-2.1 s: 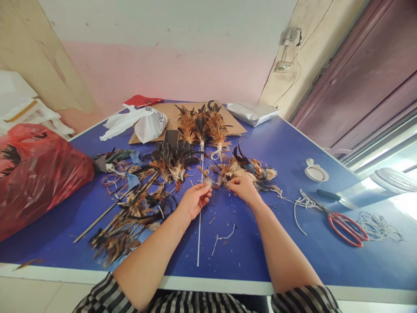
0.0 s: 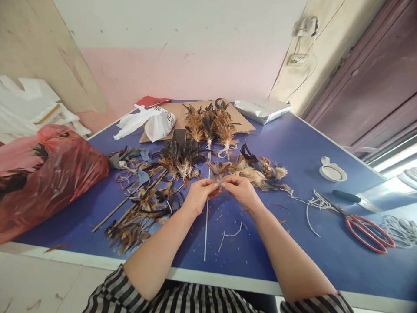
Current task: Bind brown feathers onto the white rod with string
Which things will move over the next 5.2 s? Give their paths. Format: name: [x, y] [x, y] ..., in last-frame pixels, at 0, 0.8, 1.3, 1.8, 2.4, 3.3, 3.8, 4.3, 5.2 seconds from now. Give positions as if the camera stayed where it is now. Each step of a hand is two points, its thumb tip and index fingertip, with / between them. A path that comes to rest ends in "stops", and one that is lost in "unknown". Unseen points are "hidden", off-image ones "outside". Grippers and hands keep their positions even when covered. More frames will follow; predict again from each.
small bunch of brown feathers: [218, 175] [222, 174] [219, 175] [210, 168] [212, 170] [219, 174] [218, 174] [218, 172] [216, 171]
right hand: [223, 184]/[223, 186] [223, 182]/[224, 184] [227, 179]/[227, 181] [249, 175]/[248, 171] [247, 182]/[248, 186] [224, 181]/[226, 185] [226, 180]/[225, 186] [225, 182]/[224, 186] [232, 179]/[229, 174]

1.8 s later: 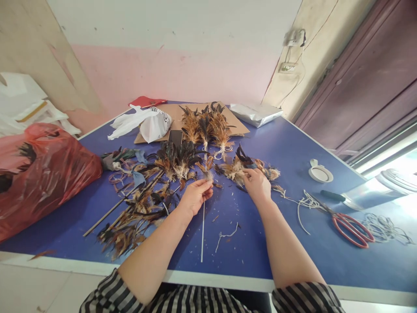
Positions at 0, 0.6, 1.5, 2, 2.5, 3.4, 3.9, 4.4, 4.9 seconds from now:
small bunch of brown feathers: [207, 170] [209, 171] [216, 176] [215, 175] [215, 173] [213, 172] [206, 169] [212, 172] [191, 164]
left hand: [213, 183]/[211, 183] [214, 184]/[212, 184] [217, 188]/[219, 187] [218, 189]/[218, 189] [215, 186]/[215, 186] [214, 188]/[216, 187] [208, 182]/[209, 182] [214, 185]/[216, 185] [198, 177]/[195, 180]
right hand: [245, 176]/[243, 172] [242, 183]/[244, 187] [221, 182]/[222, 186] [223, 181]/[221, 187] [222, 183]/[221, 187] [228, 180]/[226, 176] [226, 182]/[227, 185] [225, 183]/[224, 183] [219, 192]/[214, 186]

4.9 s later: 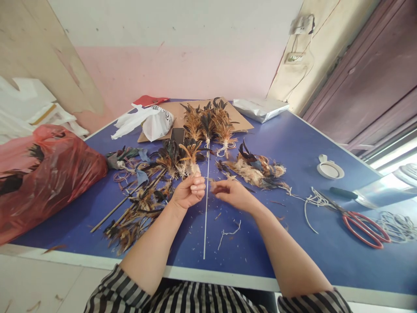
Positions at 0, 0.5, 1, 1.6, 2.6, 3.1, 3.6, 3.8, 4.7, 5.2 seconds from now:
small bunch of brown feathers: [192, 161] [208, 171] [210, 167] [221, 175] [214, 171] [192, 161] [208, 166] [213, 171] [215, 171] [219, 173]
left hand: [199, 174]/[196, 177] [211, 192]/[207, 194] [213, 180]/[213, 181] [223, 191]/[221, 195] [217, 185]/[219, 184] [202, 172]/[203, 171] [211, 180]/[213, 178] [215, 185]/[218, 182] [217, 185]/[219, 186] [221, 190]/[221, 192]
right hand: [221, 189]/[216, 184] [216, 187]/[213, 181] [225, 184]/[227, 187] [226, 189]/[224, 192] [217, 187]/[220, 184] [228, 183]/[227, 181] [228, 186]/[229, 189] [232, 187]/[234, 190] [225, 181]/[228, 185] [221, 182]/[224, 186]

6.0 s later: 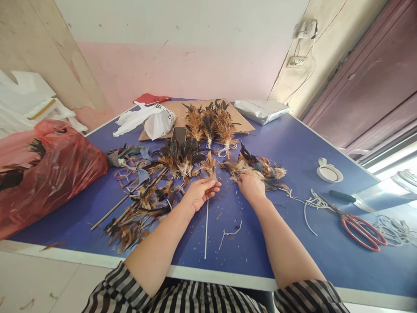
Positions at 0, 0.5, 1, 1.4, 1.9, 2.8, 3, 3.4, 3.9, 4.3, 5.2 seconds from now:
small bunch of brown feathers: [210, 168] [214, 172] [216, 173] [213, 170] [212, 169] [214, 169] [214, 170] [216, 170] [212, 170] [212, 168] [223, 174]
left hand: [216, 182]/[217, 182] [220, 186]/[220, 186] [220, 185]/[221, 185] [219, 184]/[219, 184] [217, 183]/[218, 182] [220, 184]/[219, 185] [221, 185]/[219, 186] [221, 184]/[219, 187] [218, 183]/[217, 184] [218, 183]/[218, 183] [226, 192]/[227, 195]
right hand: [240, 181]/[239, 183] [231, 178]/[232, 181] [222, 180]/[222, 183] [225, 178]/[225, 182] [222, 181]/[222, 183] [229, 176]/[229, 176] [233, 174]/[234, 176] [233, 173]/[230, 176] [236, 178]/[235, 167] [224, 182]/[225, 183] [223, 188]/[221, 186]

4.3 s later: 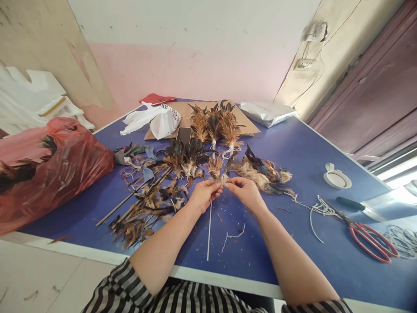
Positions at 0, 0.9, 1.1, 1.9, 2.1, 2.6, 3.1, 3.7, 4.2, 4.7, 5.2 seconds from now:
small bunch of brown feathers: [216, 170] [228, 176] [231, 177] [232, 176] [232, 176] [209, 163] [216, 166] [215, 168] [219, 171] [215, 169] [227, 176]
left hand: [223, 185]/[222, 185] [231, 194]/[231, 197] [231, 195]/[230, 200] [228, 193]/[226, 199] [227, 192]/[226, 199] [214, 177]/[215, 178] [217, 185]/[218, 184] [218, 182]/[220, 182] [221, 185]/[224, 185] [219, 183]/[222, 183] [229, 189]/[232, 191]
right hand: [228, 184]/[229, 185] [228, 190]/[225, 188] [228, 189]/[227, 189] [226, 187]/[225, 188] [226, 186]/[226, 189] [260, 168]/[258, 169] [210, 190]/[205, 171] [253, 183]/[252, 186] [252, 183]/[252, 184] [253, 180]/[252, 178] [251, 181]/[251, 182]

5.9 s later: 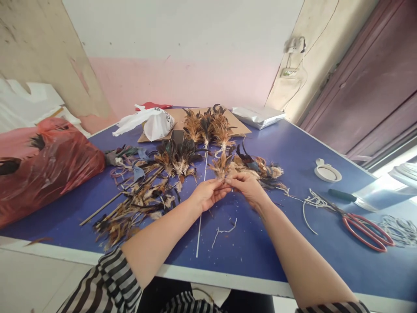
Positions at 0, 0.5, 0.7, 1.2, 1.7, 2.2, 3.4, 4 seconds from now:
small bunch of brown feathers: [222, 168] [225, 171] [224, 170] [223, 170] [228, 169] [230, 170] [225, 169] [221, 169]
left hand: [224, 180]/[227, 181] [226, 185]/[226, 189] [227, 184]/[228, 187] [227, 185]/[226, 187] [227, 182]/[227, 190] [229, 185]/[231, 190] [226, 183]/[229, 183] [224, 181]/[226, 185]
right hand: [228, 181]/[228, 182] [228, 180]/[229, 181] [228, 179]/[229, 182] [228, 179]/[228, 180] [226, 179]/[227, 182] [230, 181]/[228, 185] [225, 187]/[227, 180] [238, 213]/[234, 214]

